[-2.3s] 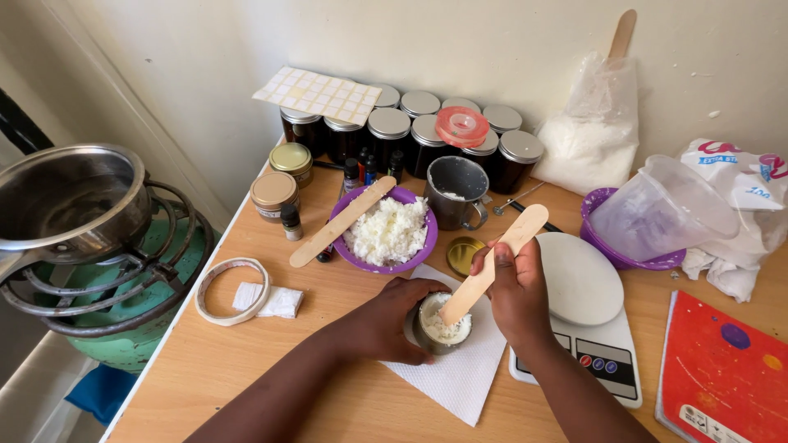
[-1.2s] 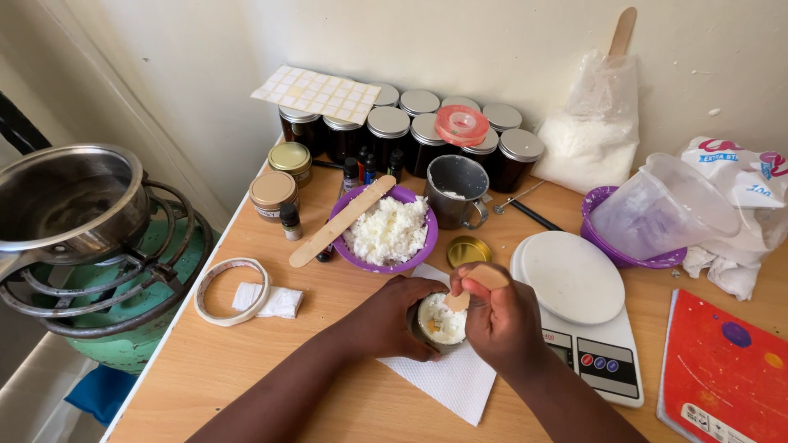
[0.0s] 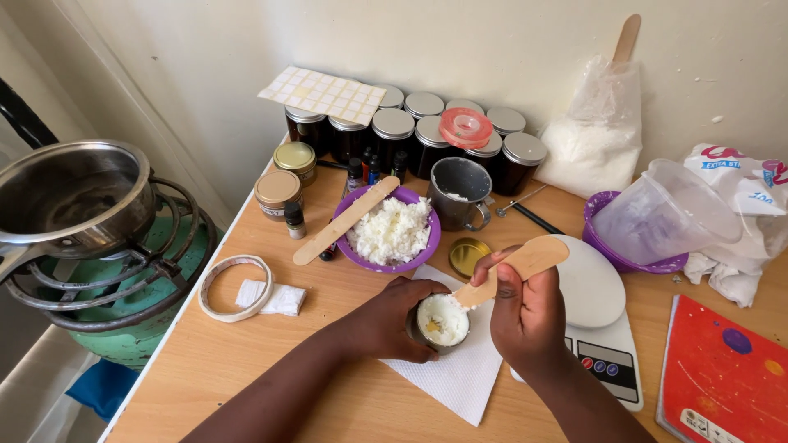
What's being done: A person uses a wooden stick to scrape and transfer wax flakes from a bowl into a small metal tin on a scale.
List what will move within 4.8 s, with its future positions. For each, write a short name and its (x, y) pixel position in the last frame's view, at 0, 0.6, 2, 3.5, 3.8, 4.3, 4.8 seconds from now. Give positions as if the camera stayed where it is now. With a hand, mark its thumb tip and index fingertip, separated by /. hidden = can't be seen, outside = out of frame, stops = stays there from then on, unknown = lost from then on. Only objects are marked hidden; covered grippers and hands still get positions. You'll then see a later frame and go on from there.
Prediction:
wooden stick: (508, 273) (507, 272) (499, 284) (506, 264) (506, 273) (487, 279) (494, 263)
right hand: (504, 271)/(499, 263) (504, 269)/(499, 266) (494, 286)/(483, 275) (512, 256)/(502, 254) (499, 274)/(493, 265) (481, 280)/(475, 275) (499, 252)/(488, 251)

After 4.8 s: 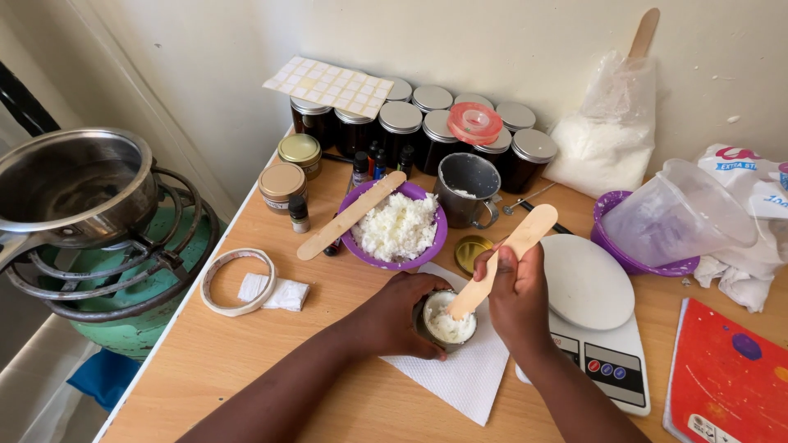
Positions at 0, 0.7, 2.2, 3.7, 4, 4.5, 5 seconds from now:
wooden stick: (502, 262) (504, 288) (514, 271) (510, 262) (518, 276) (500, 287) (507, 266)
right hand: (508, 250)/(497, 249) (494, 292)/(484, 277) (507, 275)/(499, 268) (508, 259)/(498, 260) (508, 280)/(497, 273) (493, 290)/(490, 280) (499, 267)/(494, 271)

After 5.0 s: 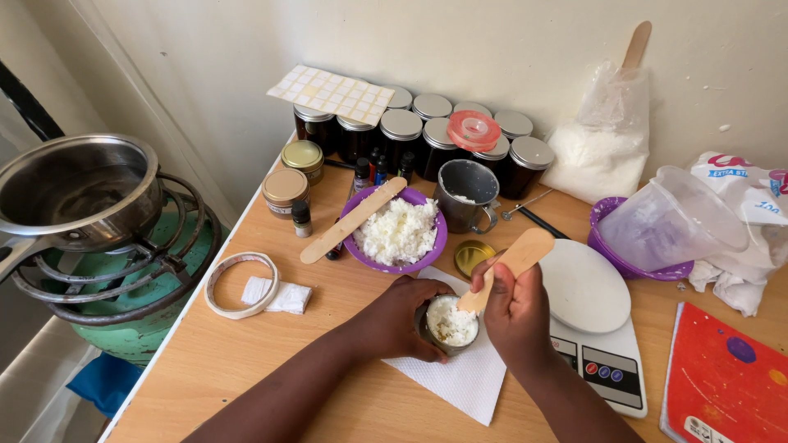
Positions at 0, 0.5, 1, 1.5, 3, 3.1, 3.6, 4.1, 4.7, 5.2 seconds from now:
wooden stick: (506, 269) (524, 261) (501, 302) (504, 267) (501, 271) (508, 263) (527, 272) (507, 297) (512, 263) (517, 301)
right hand: (498, 270)/(493, 274) (522, 258)/(514, 257) (485, 310)/(482, 295) (495, 271)/(489, 269) (489, 275)/(483, 272) (497, 265)/(491, 262) (511, 279)/(508, 269) (489, 299)/(489, 294) (503, 265)/(497, 263) (494, 305)/(484, 290)

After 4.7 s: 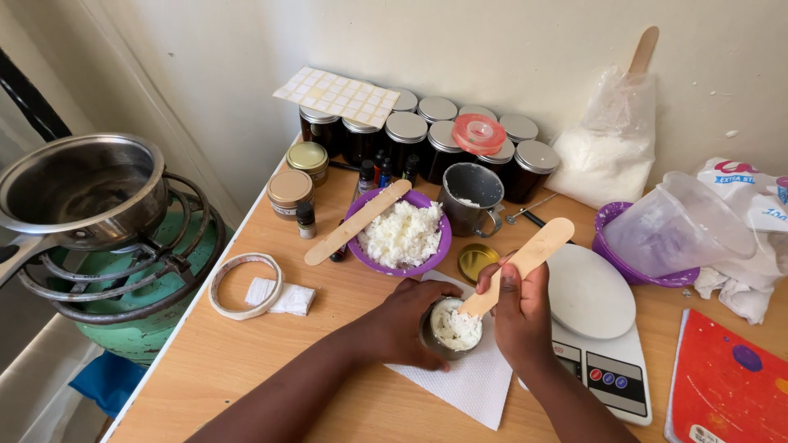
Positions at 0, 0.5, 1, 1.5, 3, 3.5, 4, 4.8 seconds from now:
wooden stick: (517, 267) (522, 305) (511, 325) (509, 279) (510, 280) (521, 266) (503, 298) (506, 279)
left hand: (442, 375)/(459, 296) (446, 373)/(456, 305) (444, 370)/(460, 311) (442, 371)/(455, 299) (443, 371)/(458, 299) (432, 361)/(460, 298) (443, 368)/(459, 300) (443, 369)/(460, 300)
right hand: (507, 269)/(502, 267) (499, 309)/(488, 294) (489, 316)/(482, 311) (498, 283)/(492, 279) (495, 283)/(492, 286) (507, 269)/(500, 268) (487, 304)/(483, 298) (490, 283)/(483, 281)

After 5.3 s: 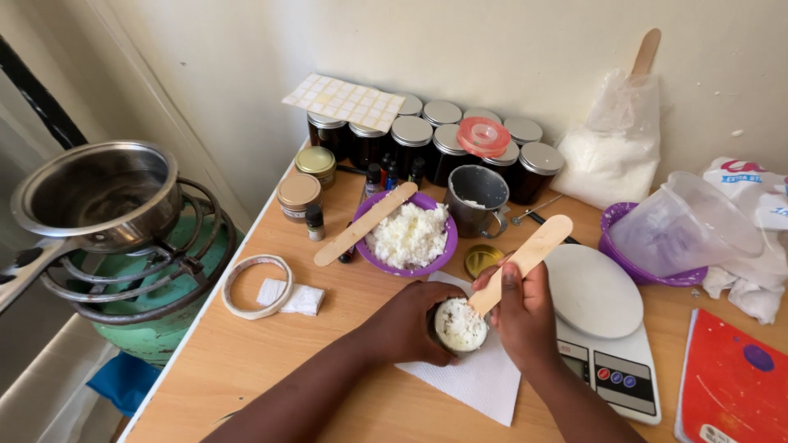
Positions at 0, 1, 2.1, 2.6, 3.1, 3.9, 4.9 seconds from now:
wooden stick: (521, 265) (505, 195) (495, 197) (505, 193) (509, 191) (502, 199) (528, 186)
small metal tin with wax: (459, 326) (424, 185) (411, 187) (419, 190) (415, 182) (418, 179) (403, 157)
left hand: (453, 367)/(468, 305) (399, 206)/(437, 158) (402, 187)/(436, 161) (410, 185)/(443, 168) (397, 193)/(429, 156) (399, 190)/(432, 148) (399, 182)/(401, 129)
right hand: (509, 266)/(501, 268) (518, 182)/(493, 183) (484, 191)/(475, 190) (482, 184)/(477, 185) (489, 180)/(484, 182) (494, 184)/(489, 191) (522, 171)/(520, 178)

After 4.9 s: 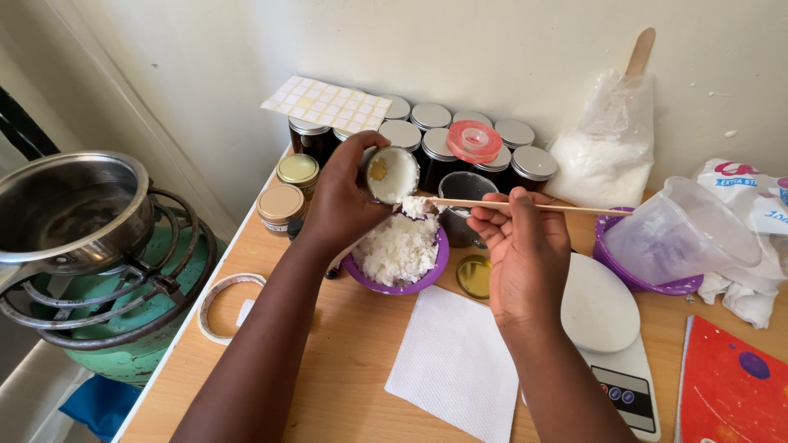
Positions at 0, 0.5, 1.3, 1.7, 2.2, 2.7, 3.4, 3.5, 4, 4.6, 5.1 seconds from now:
wooden stick: (523, 207) (491, 205) (474, 227) (456, 242) (461, 258) (484, 234) (482, 248) (482, 247) (489, 240) (458, 249) (458, 252)
small metal tin with wax: (389, 175) (382, 193) (467, 344) stops
wax-speckled wooden stick: hidden (333, 258) (333, 258) (359, 233) (345, 227) (397, 238) (400, 244) (398, 242) (376, 243) (382, 233) (402, 241)
left hand: (385, 202)/(386, 146) (388, 240)/(377, 169) (361, 264)/(339, 222) (351, 262)/(329, 259) (325, 237)/(343, 273) (363, 268)/(373, 261) (372, 281)/(382, 278) (369, 282)/(383, 280) (355, 279)/(361, 258) (365, 275)/(365, 250) (374, 287)/(381, 256)
right hand: (517, 191)/(515, 198) (479, 195)/(477, 199) (440, 233)/(444, 217) (437, 245)/(436, 230) (450, 260)/(447, 241) (498, 220)/(463, 229) (488, 238)/(467, 228) (487, 238)/(467, 228) (506, 233)/(487, 225) (450, 254)/(443, 237) (457, 261)/(447, 255)

